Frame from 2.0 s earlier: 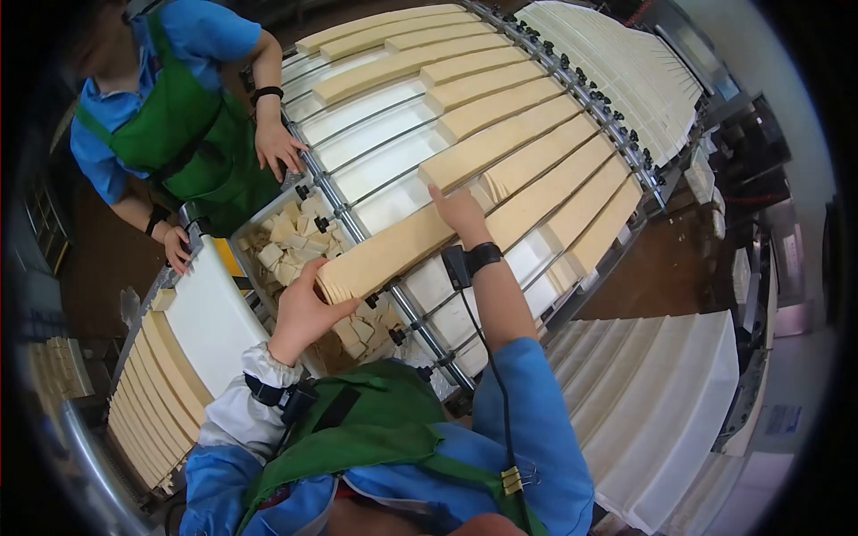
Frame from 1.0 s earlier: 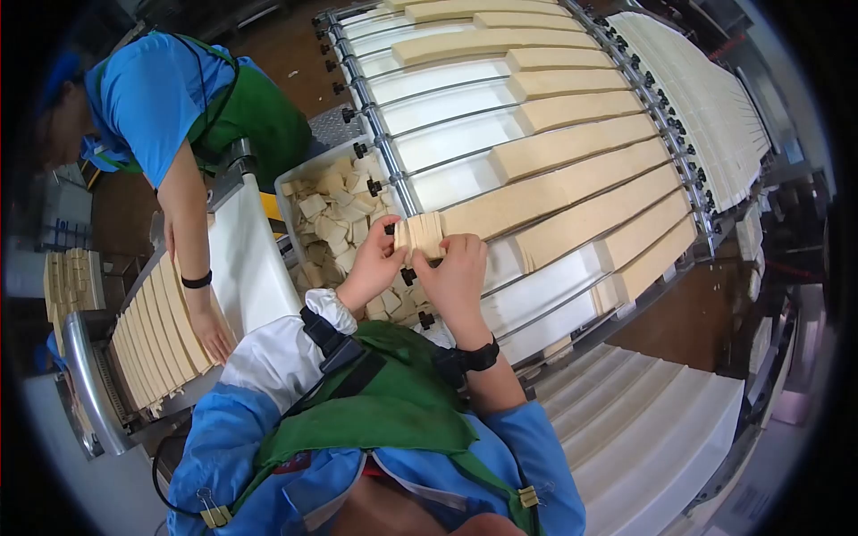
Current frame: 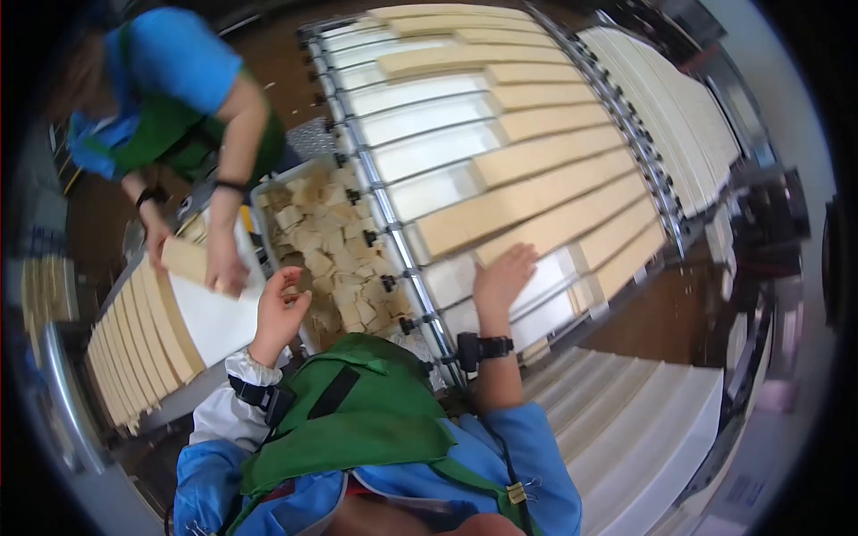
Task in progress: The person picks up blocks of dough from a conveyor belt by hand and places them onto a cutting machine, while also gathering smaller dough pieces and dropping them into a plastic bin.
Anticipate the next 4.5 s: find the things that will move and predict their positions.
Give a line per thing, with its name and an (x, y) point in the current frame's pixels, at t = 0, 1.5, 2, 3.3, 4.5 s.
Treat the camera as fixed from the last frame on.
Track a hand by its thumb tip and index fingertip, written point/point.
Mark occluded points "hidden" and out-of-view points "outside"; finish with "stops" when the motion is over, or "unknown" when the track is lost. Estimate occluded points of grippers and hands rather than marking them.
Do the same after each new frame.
long dough block: (173, 319) (119, 329) (168, 307) (538, 289) (549, 283)
long dough block: (142, 340) (142, 340) (142, 340) (142, 340) (162, 319)
left hand: (305, 296)/(298, 271) (196, 358)/(191, 340) (210, 347)/(194, 323) (476, 320)/(469, 285) (191, 372)/(175, 365)
right hand: (478, 262)/(524, 244) (161, 267)/(166, 240) (253, 286)/(238, 256) (517, 330)/(536, 306) (152, 298)/(143, 277)

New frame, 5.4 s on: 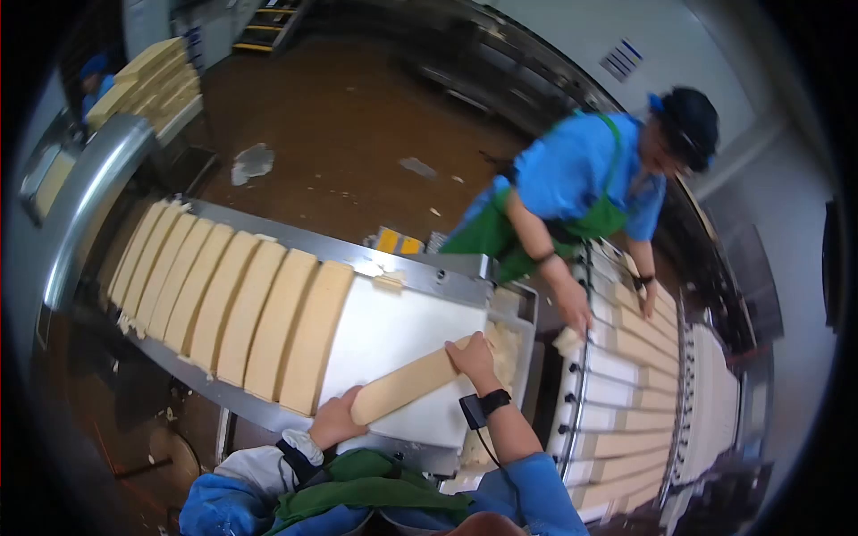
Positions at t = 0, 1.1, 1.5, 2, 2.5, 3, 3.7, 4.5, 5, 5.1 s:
long dough block: (412, 382) (582, 529) (593, 520) (607, 515) (620, 512) stops
small dough piece: hidden hidden hidden hidden (577, 521) (557, 463) hidden hidden hidden hidden
left hand: (365, 430)/(357, 386) outside/(561, 528) outside/(574, 517) (579, 526)/(585, 512) (574, 522)/(584, 512) (556, 467)/(550, 443) (487, 455)/(482, 439) (472, 460)/(464, 449) (421, 452)/(415, 443) (403, 449)/(398, 440)
right hand: (443, 347)/(469, 337) (595, 528)/(603, 509) (620, 494)/(616, 503) (632, 497)/(634, 508) (581, 523)/(611, 513) (578, 517)/(609, 513) (547, 475)/(573, 476) (543, 483)/(569, 475) (524, 451)/(545, 432) (499, 447)/(513, 426)

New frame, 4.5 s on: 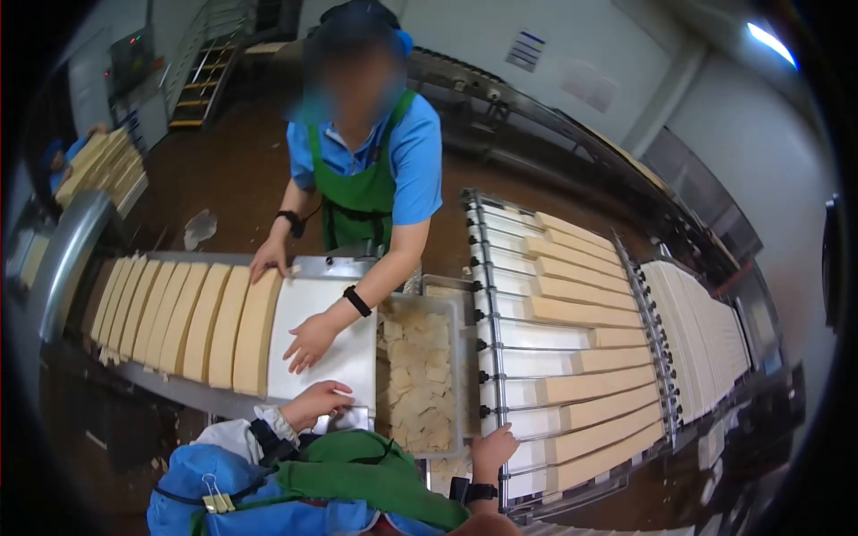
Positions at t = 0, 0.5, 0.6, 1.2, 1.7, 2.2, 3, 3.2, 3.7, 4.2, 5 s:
long dough block: (228, 326) (228, 326) (228, 326) (226, 326) (236, 324) (298, 345) (537, 327) (578, 329) stops
long dough block: (202, 322) (202, 322) (202, 322) (202, 322) (202, 322) (202, 322) (202, 322) (202, 322) (202, 322) (202, 322) (244, 329)
small dough piece: hidden hidden hidden hidden hidden hidden hidden hidden (526, 335) (454, 344) hidden
left hand: (352, 400)/(351, 395) (308, 399)/(307, 395) (295, 399)/(294, 395) (237, 386)/(220, 369) (244, 378)/(236, 366) (267, 384)/(258, 353) (507, 334)/(501, 305) (537, 333)/(530, 314) (524, 331)/(524, 322) (423, 327)/(412, 304) (244, 393)/(228, 373)
right hand: (478, 439)/(509, 427) (406, 387)/(418, 361) (365, 377)/(369, 351) (233, 293)/(241, 272) (248, 288)/(264, 271) (334, 358)/(341, 323) (548, 330)/(565, 320) (561, 352)/(575, 339) (549, 423)/(558, 414) (490, 389)/(495, 377) (245, 295)/(255, 273)

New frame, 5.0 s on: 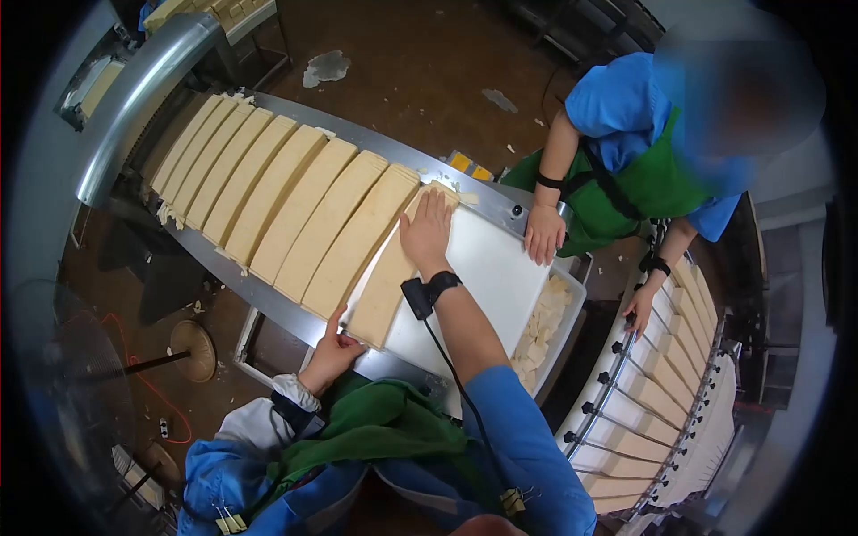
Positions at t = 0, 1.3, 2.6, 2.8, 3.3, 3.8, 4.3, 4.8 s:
long dough block: (393, 271) (543, 366) (644, 425) stops
long dough block: (328, 225) (328, 225) (328, 225) (328, 225) (328, 225) (383, 268) (388, 266) (454, 317)
left hand: (363, 348)/(344, 308) (502, 369)/(520, 336) (621, 389)/(623, 376) (566, 361)/(566, 342) (352, 340)/(336, 314) (345, 335)/(335, 298) (367, 340)/(347, 298) (398, 355)/(395, 300)
right hand: (403, 216)/(427, 192) (577, 392)/(595, 375) (598, 470)/(611, 466) (590, 453)/(603, 448) (437, 336)/(444, 307) (390, 207)/(416, 184) (400, 200)/(427, 185) (490, 323)/(517, 299)

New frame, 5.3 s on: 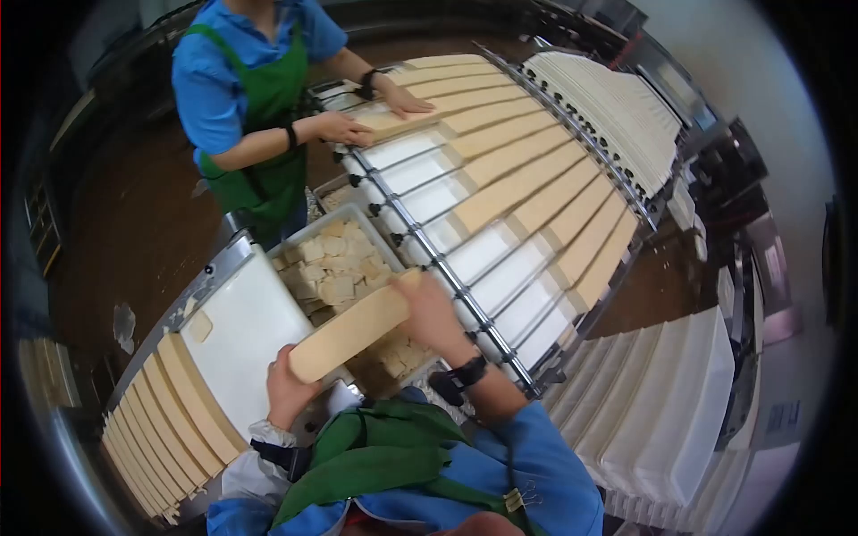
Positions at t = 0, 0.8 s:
long dough block: (353, 330) (535, 264)
left hand: (321, 382)/(299, 349) (504, 300)/(482, 275)
right hand: (404, 310)/(393, 280) (530, 284)/(536, 262)

